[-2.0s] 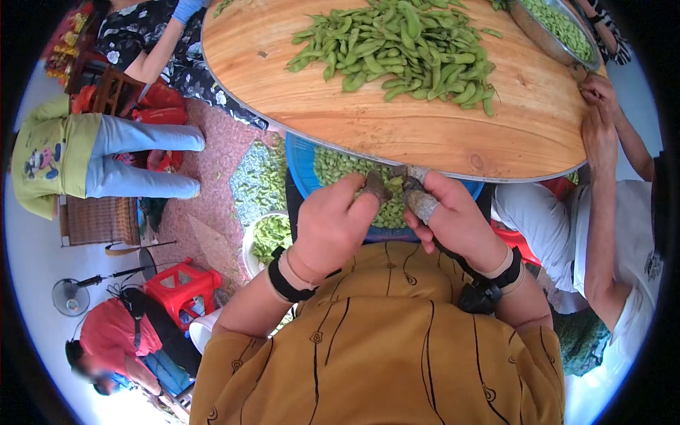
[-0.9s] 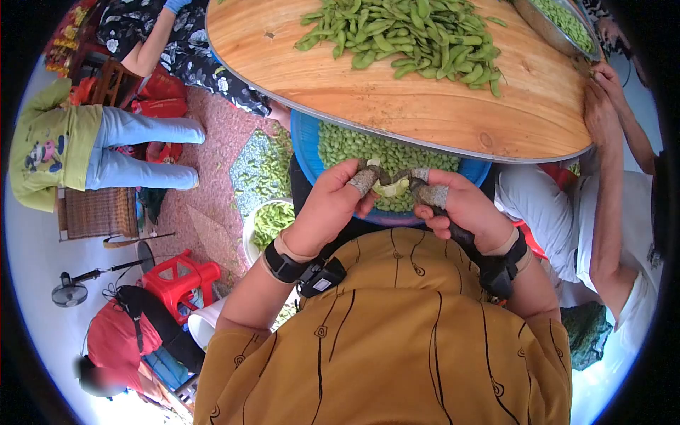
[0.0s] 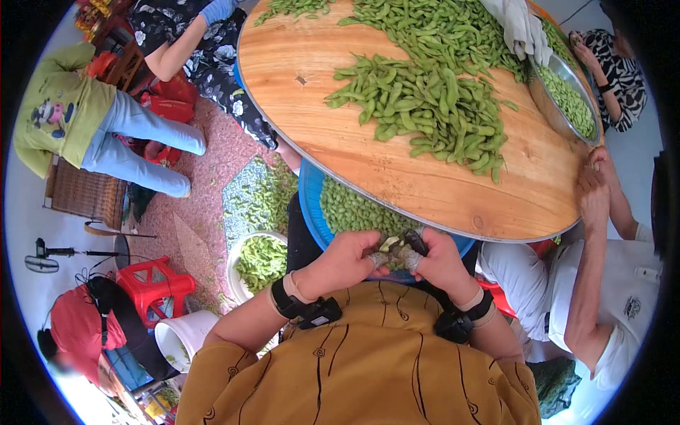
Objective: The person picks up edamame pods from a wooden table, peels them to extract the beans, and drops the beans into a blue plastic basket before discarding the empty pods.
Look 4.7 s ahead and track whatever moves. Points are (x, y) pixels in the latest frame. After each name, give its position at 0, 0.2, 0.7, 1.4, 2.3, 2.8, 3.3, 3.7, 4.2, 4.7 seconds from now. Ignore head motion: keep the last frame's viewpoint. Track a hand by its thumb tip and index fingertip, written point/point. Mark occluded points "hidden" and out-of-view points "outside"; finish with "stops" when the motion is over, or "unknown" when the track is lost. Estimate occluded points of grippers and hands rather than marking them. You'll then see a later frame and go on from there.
green edamame pod: (390, 246) (387, 237) (404, 265) hidden hidden hidden hidden hidden hidden hidden
green edamame pod: hidden hidden hidden hidden (424, 221) (402, 198) (398, 204) (394, 217) (407, 242) hidden
left hand: (374, 259)/(391, 253) (368, 249)/(381, 242) (391, 276)/(402, 247) (354, 170)/(349, 155) (411, 242)/(413, 228) (383, 212)/(399, 203) (373, 212)/(384, 202) (380, 214)/(387, 218) (390, 238)/(396, 245) (303, 248)/(294, 246)
right hand: (402, 253)/(400, 247) (406, 248)/(405, 241) (405, 267)/(401, 268) (406, 265)/(410, 257) (435, 222)/(431, 213) (420, 232)/(412, 194) (410, 222)/(401, 200) (405, 237)/(393, 221) (412, 253)/(410, 241) (407, 263)/(413, 261)

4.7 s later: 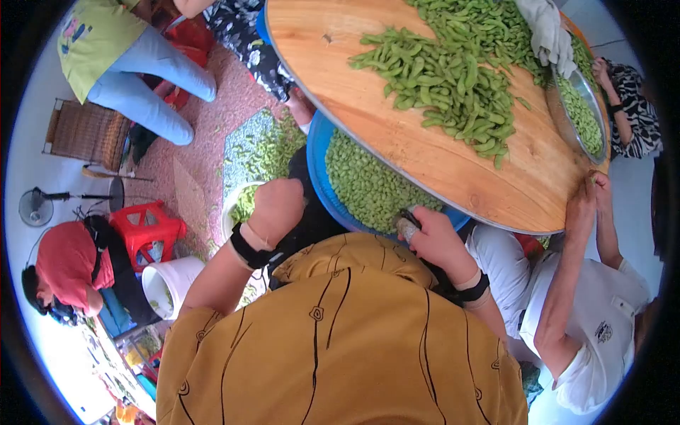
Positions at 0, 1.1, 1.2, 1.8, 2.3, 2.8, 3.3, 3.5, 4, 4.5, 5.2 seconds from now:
green edamame pod: hidden hidden (429, 186) (423, 172) (422, 179) (411, 190) hidden hidden hidden hidden hidden
green edamame pod: hidden hidden hidden hidden hidden hidden hidden hidden (424, 145) (452, 150) (427, 172)
left hand: (305, 198)/(296, 195) (415, 184)/(431, 175) (416, 187)/(430, 184) (407, 183)/(415, 187) (402, 186)/(409, 185) (401, 188)/(400, 197) (390, 136)/(376, 127) (424, 106)/(410, 100) (406, 157)/(404, 147) (417, 151)/(419, 143) (412, 187)/(424, 192)
right hand: (403, 227)/(408, 226) (441, 190)/(435, 189) (436, 201)/(434, 196) (437, 206)/(428, 173) (436, 198)/(422, 179) (411, 213)/(413, 193) (401, 214)/(412, 205) (411, 222)/(416, 208) (433, 189)/(440, 170) (451, 170)/(464, 152) (441, 210)/(432, 175)

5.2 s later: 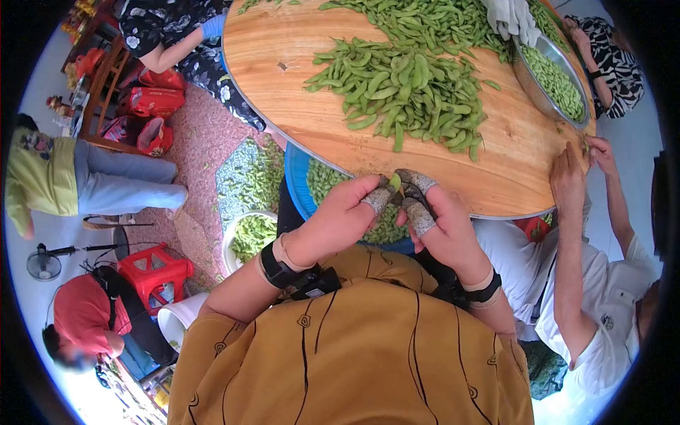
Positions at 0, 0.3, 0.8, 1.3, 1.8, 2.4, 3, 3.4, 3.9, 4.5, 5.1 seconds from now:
green edamame pod: (394, 183) (395, 186) (393, 198) (386, 196) (385, 224) hidden hidden hidden hidden hidden hidden
green edamame pod: (398, 138) (398, 138) (398, 138) (398, 138) (398, 138) (398, 138) (396, 157) (395, 170) (393, 185) (380, 204) (340, 206)
left hand: (381, 200)/(395, 202) (366, 209)/(394, 197) (379, 212)/(381, 210) (374, 210)/(370, 203) (374, 222)/(377, 221) (375, 240)/(371, 236) (315, 224)/(313, 208) (385, 205)/(395, 193) (367, 197)/(382, 190) (363, 200)/(374, 201) (332, 210)/(340, 212)
right hand: (415, 218)/(399, 184) (414, 218)/(399, 180) (410, 211)/(392, 189) (403, 213)/(387, 197) (394, 225)/(402, 205) (388, 238)/(386, 229) (401, 155)/(410, 143) (413, 203)/(415, 200) (409, 212)/(395, 189) (394, 226)/(385, 197) (380, 225)/(383, 210)

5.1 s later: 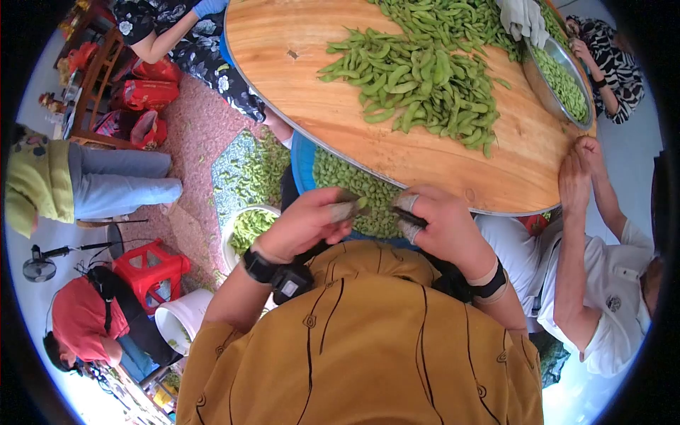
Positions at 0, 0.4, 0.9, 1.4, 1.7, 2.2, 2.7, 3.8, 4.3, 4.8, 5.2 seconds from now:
green edamame pod: hidden hidden (422, 180) (408, 172) (411, 184) (401, 189) (385, 208) hidden hidden hidden hidden
left hand: (352, 207)/(359, 209) (288, 221)/(288, 208) (404, 176)/(408, 195) (386, 191)/(397, 179) (393, 203)/(392, 199) (384, 206)/(392, 209) (354, 221)/(372, 220) (388, 242)/(390, 244) (364, 178)/(364, 165) (384, 132)/(388, 119) (399, 175)/(413, 161)
right hand: (402, 223)/(404, 207) (410, 138)/(422, 126) (441, 187)/(434, 167) (429, 201)/(412, 173) (428, 197)/(411, 182) (423, 204)/(407, 198) (413, 226)/(419, 209) (405, 231)/(400, 222) (399, 224)/(407, 216) (430, 212)/(426, 189) (443, 199)/(432, 170)

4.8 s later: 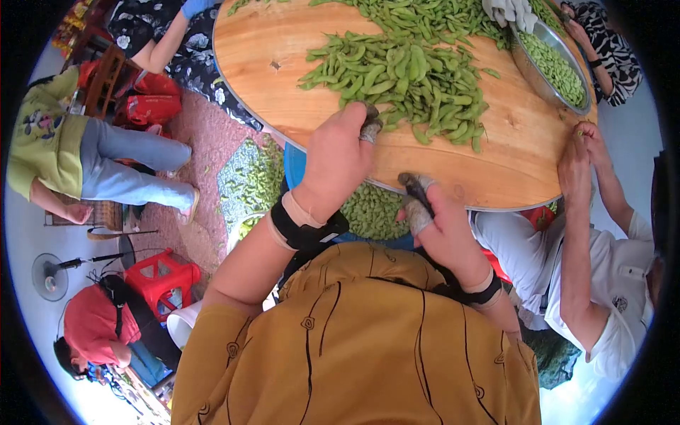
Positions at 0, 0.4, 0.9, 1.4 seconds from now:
green edamame pod: hidden (402, 160) (395, 181) (387, 201)
left hand: (361, 134)/(364, 121) (377, 176)/(391, 161) (369, 201)/(380, 187) (375, 215)/(376, 204)
right hand: (413, 211)/(409, 188) (424, 198)/(412, 168) (413, 208)/(395, 176) (403, 208)/(387, 194)

